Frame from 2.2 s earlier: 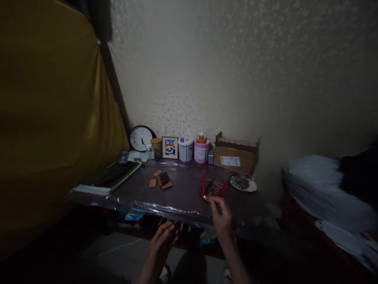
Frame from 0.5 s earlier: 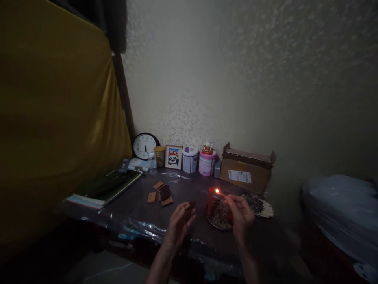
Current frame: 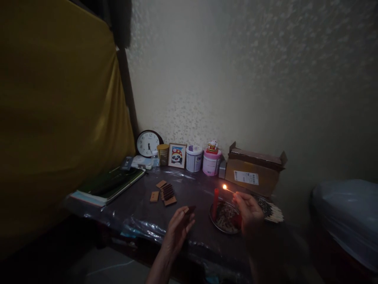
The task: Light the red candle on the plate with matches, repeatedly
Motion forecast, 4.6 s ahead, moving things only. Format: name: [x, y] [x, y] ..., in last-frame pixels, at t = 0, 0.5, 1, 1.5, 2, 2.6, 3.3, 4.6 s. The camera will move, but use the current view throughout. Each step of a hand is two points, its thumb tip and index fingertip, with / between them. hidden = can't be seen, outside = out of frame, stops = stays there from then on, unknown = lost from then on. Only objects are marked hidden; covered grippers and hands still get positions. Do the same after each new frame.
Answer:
right hand: [236, 195]/[237, 194] [234, 198]/[235, 197] [233, 198]/[234, 198] [233, 197]/[234, 198] [233, 197]/[233, 198] [232, 197]/[232, 198] [229, 198]/[230, 197] [227, 194]/[228, 195]

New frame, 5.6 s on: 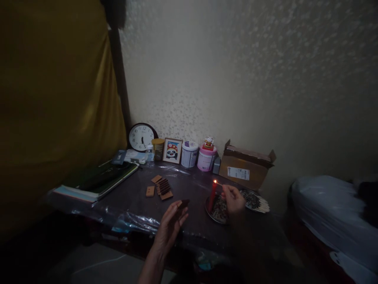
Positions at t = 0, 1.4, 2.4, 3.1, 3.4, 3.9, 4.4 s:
wooden match: [219, 184] [218, 184] [218, 184] [231, 189] [238, 191] [244, 207] [274, 212]

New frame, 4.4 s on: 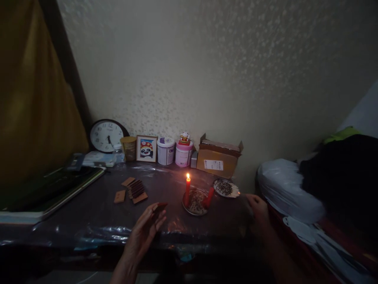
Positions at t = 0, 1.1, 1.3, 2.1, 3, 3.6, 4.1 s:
wooden match: [243, 195] [235, 184] [233, 183] hidden hidden hidden hidden
small brown matchbox: [160, 208] [183, 228] [184, 229] [184, 230] [174, 234] stops
left hand: [153, 210]/[156, 205] [177, 229]/[182, 225] [176, 229]/[182, 224] [177, 230]/[183, 226] [172, 240]/[176, 227] stops
right hand: [247, 196]/[246, 197] [236, 182]/[236, 182] [234, 181]/[234, 182] [237, 176]/[236, 179] [174, 239]/[172, 236] [177, 241]/[177, 234] [178, 239]/[178, 233]

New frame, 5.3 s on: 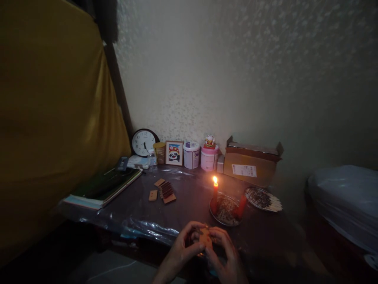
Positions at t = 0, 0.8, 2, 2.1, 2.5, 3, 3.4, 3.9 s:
small brown matchbox: [205, 237] [206, 241] [206, 241] [206, 241] [206, 242] [207, 241] [208, 243] [209, 245]
left hand: [204, 247]/[205, 230] [205, 247]/[206, 232] [206, 248]/[206, 233] [205, 248]/[206, 233] [206, 249]/[206, 233] [206, 251]/[207, 235] [208, 253]/[209, 236] [208, 253]/[209, 237]

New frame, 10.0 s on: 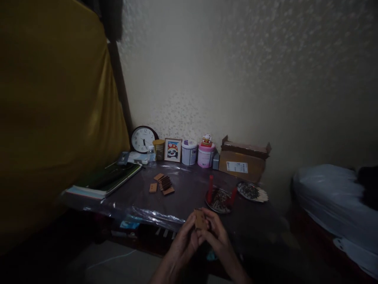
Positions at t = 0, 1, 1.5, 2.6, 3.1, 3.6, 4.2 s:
small brown matchbox: [201, 220] [204, 232] [203, 234] [205, 231] [204, 232] [201, 223] [199, 218]
wooden match: hidden [213, 220] [209, 224] [219, 216] [216, 217] [214, 219] [203, 229]
left hand: [196, 216]/[201, 213] [200, 224]/[210, 225] [201, 224]/[209, 228] [201, 226]/[206, 215] [200, 226]/[205, 214] [197, 219]/[199, 208] [193, 216]/[194, 205]
right hand: [203, 227]/[203, 211] [214, 218]/[213, 221] [213, 226]/[206, 225] [223, 220]/[220, 221] [219, 220]/[219, 222] [215, 223]/[215, 225] [206, 232]/[207, 236]

